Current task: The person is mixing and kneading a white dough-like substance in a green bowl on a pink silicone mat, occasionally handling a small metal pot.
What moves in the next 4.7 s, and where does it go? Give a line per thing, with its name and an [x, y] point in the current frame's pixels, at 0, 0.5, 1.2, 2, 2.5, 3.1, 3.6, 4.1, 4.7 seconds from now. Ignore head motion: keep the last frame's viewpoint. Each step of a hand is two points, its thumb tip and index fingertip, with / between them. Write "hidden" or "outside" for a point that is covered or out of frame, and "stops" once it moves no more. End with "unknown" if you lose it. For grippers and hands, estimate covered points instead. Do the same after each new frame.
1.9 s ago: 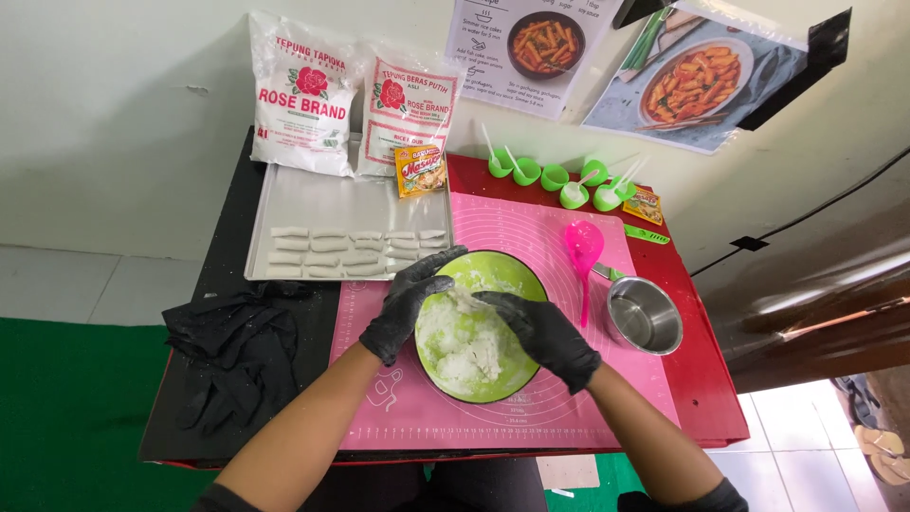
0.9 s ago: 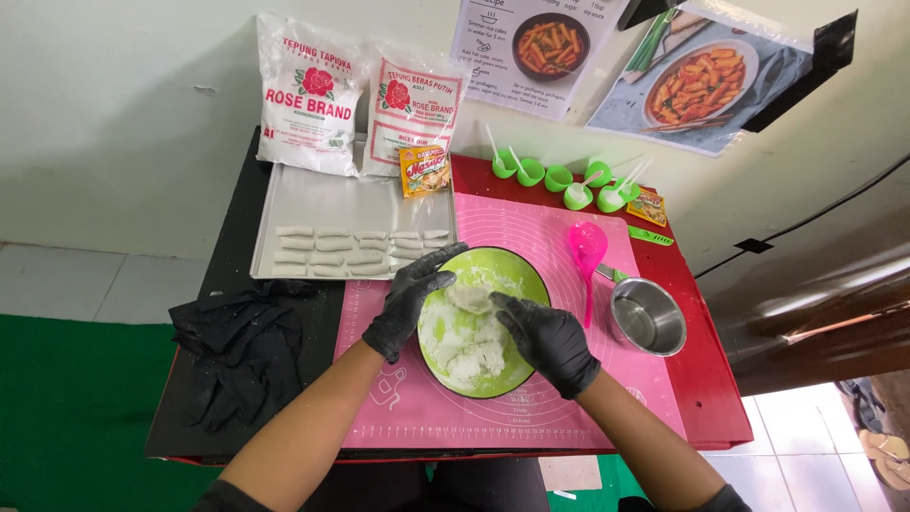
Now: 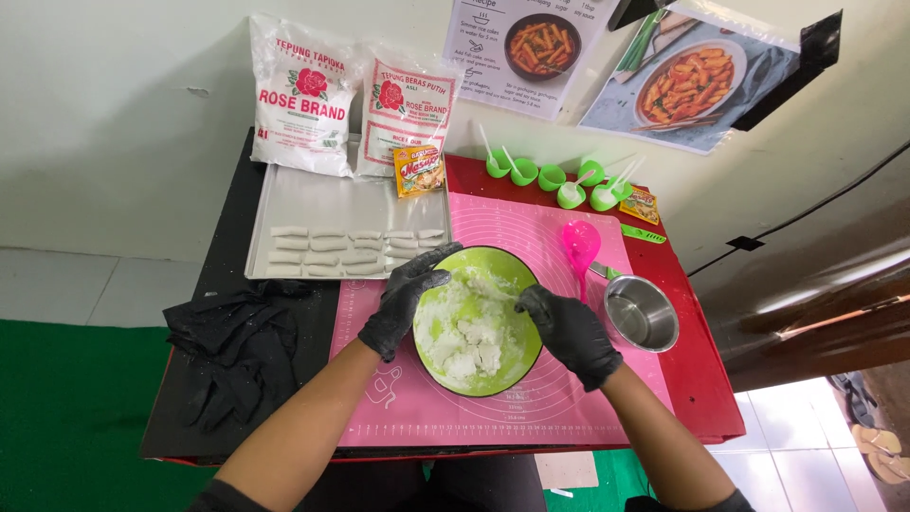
green bowl: [478, 321] [478, 319] [481, 325] [472, 320] [469, 317] [442, 338] [372, 352] [348, 354] [321, 363]
clear plastic spoon: [500, 292] [490, 311] [481, 295] [469, 300] [461, 311] [456, 289] [381, 311] [356, 309] [335, 310]
left hand: [458, 267]/[456, 240] [456, 265]/[456, 240] [462, 271]/[464, 247] [453, 259]/[451, 244] [450, 261]/[445, 243] [425, 284]/[424, 260] [338, 307]/[334, 284] [304, 314]/[300, 283] [268, 333]/[268, 300]
right hand: [517, 303]/[519, 292] [510, 320]/[515, 300] [497, 313]/[498, 293] [486, 309]/[490, 297] [475, 318]/[474, 305] [480, 302]/[478, 287] [400, 320]/[398, 303] [387, 316]/[374, 301] [365, 315]/[347, 299]

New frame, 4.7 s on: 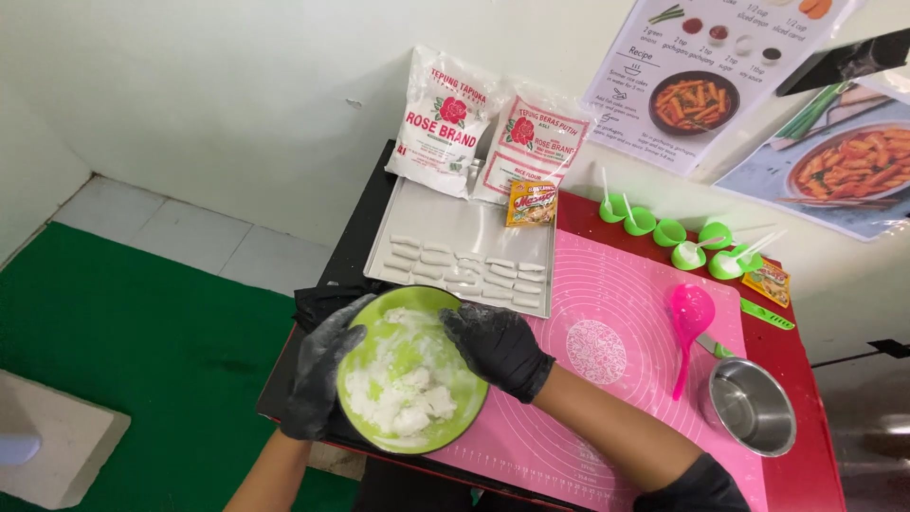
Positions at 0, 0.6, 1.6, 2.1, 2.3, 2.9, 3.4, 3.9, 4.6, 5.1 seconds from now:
green bowl: [412, 370] [460, 368] [468, 372] [468, 374] [468, 374] [468, 375] [483, 377] [469, 365] [321, 391] [282, 412]
clear plastic spoon: [429, 321] [471, 362] [496, 327] [487, 351] [485, 330] [456, 341] [513, 331] [501, 321] [319, 362] [286, 348]
left hand: [375, 332]/[379, 301] [418, 320]/[427, 294] [445, 323]/[443, 298] [441, 326]/[442, 300] [439, 328]/[440, 302] [445, 326]/[443, 301] [461, 315]/[464, 294] [449, 307]/[450, 286] [261, 358]/[271, 325] [204, 394]/[213, 358]
right hand: [455, 332]/[443, 313] [496, 377]/[481, 353] [512, 342]/[513, 321] [518, 376]/[499, 351] [512, 353]/[495, 329] [492, 359]/[471, 334] [538, 355]/[527, 332] [526, 339]/[517, 322] [370, 367]/[324, 346] [333, 350]/[290, 333]

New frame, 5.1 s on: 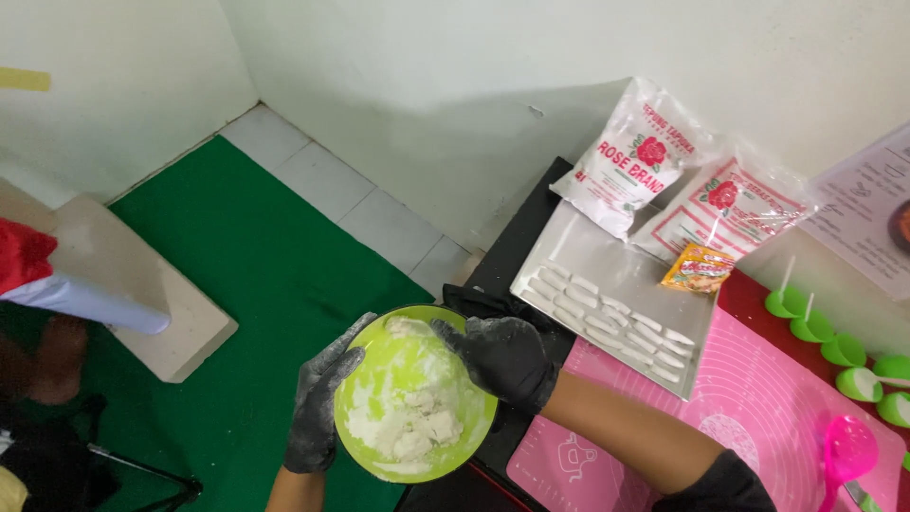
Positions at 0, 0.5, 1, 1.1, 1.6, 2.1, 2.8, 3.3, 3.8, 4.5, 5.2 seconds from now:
green bowl: [415, 394] [418, 386] [443, 370] [447, 369] [472, 364] [479, 358] [470, 362] [491, 366] [598, 421] [718, 504] outside
clear plastic spoon: [424, 330] [417, 337] [421, 368] [432, 380] [493, 324] [488, 352] [486, 316] [499, 369] [598, 364] [722, 477] [704, 505]
left hand: [361, 354]/[367, 320] [381, 345]/[390, 309] [411, 318]/[420, 289] [414, 316]/[424, 288] [447, 313]/[453, 286] [448, 308]/[452, 280] [431, 309]/[440, 284] [453, 314]/[455, 287] [578, 353]/[577, 332] [698, 422]/[700, 405] [734, 434]/[717, 419]
right hand: [462, 347]/[434, 319] [468, 350]/[432, 327] [471, 371]/[429, 359] [479, 379]/[439, 364] [530, 348]/[506, 327] [526, 368]/[504, 348] [515, 336]/[500, 315] [539, 384]/[513, 364] [622, 388]/[614, 364] outside/[741, 483] outside

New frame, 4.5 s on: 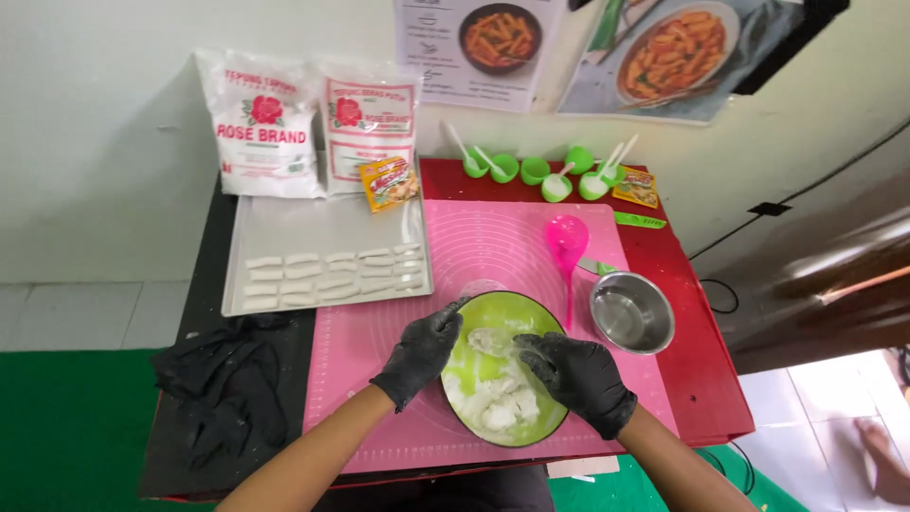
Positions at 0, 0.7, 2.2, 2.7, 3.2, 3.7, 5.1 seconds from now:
clear plastic spoon: [505, 344] [499, 376] [521, 359] [512, 351] [515, 347] [514, 346] [514, 336]
left hand: [457, 317]/[463, 301] [475, 311]/[472, 305] [474, 318]/[465, 305] [460, 314]/[453, 305] [472, 324]/[462, 310] [461, 313]/[458, 301] [511, 354]/[498, 348]
right hand: [526, 361]/[520, 338] [530, 385]/[513, 373] [541, 371]/[532, 359] [539, 358]/[538, 339] [539, 356]/[533, 344] [549, 354]/[529, 346] [539, 349]/[512, 344]

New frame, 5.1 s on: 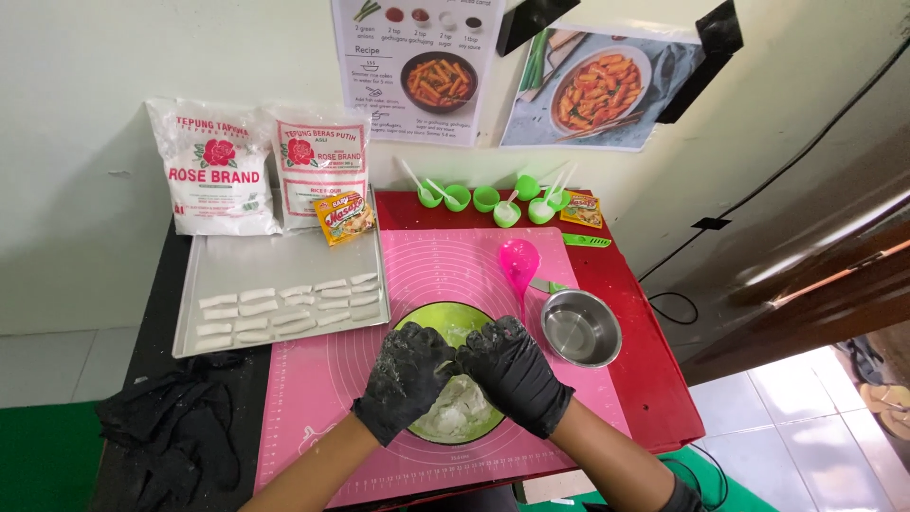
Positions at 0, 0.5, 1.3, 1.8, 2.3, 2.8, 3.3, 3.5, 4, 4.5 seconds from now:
clear plastic spoon: [458, 344] [447, 356] [424, 348] [425, 347] [422, 348] [421, 350] [428, 349] stops
small metal pot: [580, 329] [580, 329] [587, 328] [581, 321] [518, 306] [491, 311] [487, 319] stops
left hand: [459, 363]/[446, 359] [463, 352]/[455, 353] [432, 328]/[428, 325] [424, 320]/[428, 316] [419, 310]/[422, 313] [424, 318]/[423, 314] [427, 320]/[424, 321] [428, 317]/[415, 315] [427, 320]/[419, 310] [426, 320]/[419, 308]
right hand: [481, 353]/[454, 352] [535, 347]/[530, 333] [606, 336]/[608, 347] [603, 325]/[603, 325] [546, 301]/[549, 289] [522, 305]/[528, 293] [518, 313]/[527, 297] stops

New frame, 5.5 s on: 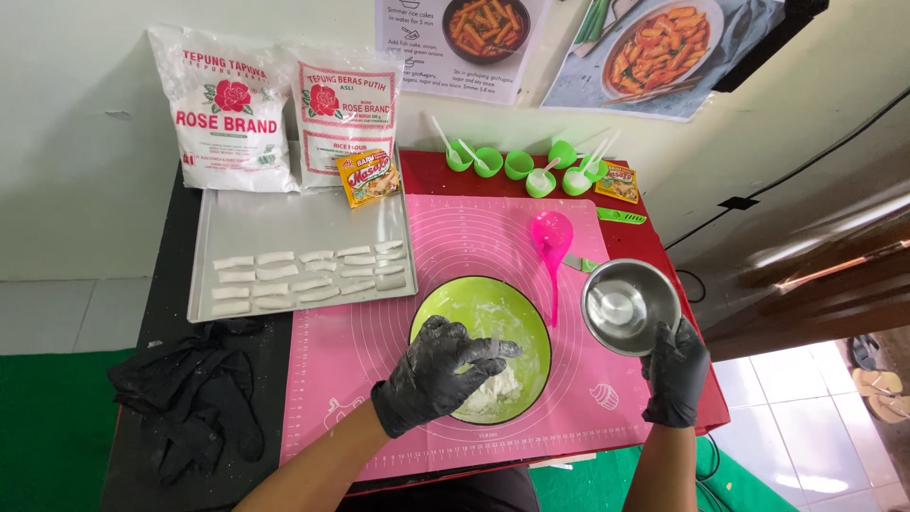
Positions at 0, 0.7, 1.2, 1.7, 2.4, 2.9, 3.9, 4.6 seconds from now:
clear plastic spoon: [481, 356] [486, 356] [467, 336] [466, 338] [464, 339] [464, 339] [466, 337] [475, 355]
small metal pot: [630, 307] [601, 304] [553, 308] [529, 303] [523, 302] [528, 303] [593, 301] [637, 319]
left hand: [501, 362]/[514, 346] [496, 355]/[501, 340] [467, 308]/[471, 302] [466, 307]/[468, 297] [471, 307]/[472, 301] [465, 310]/[469, 298] [463, 307]/[472, 299] [476, 342]/[489, 329]
right hand: [663, 328]/[653, 338] [635, 321]/[626, 315] [591, 315]/[587, 312] [562, 307]/[577, 287] [557, 303]/[575, 278] [564, 303]/[579, 282] [626, 313]/[617, 304] [667, 340]/[658, 348]

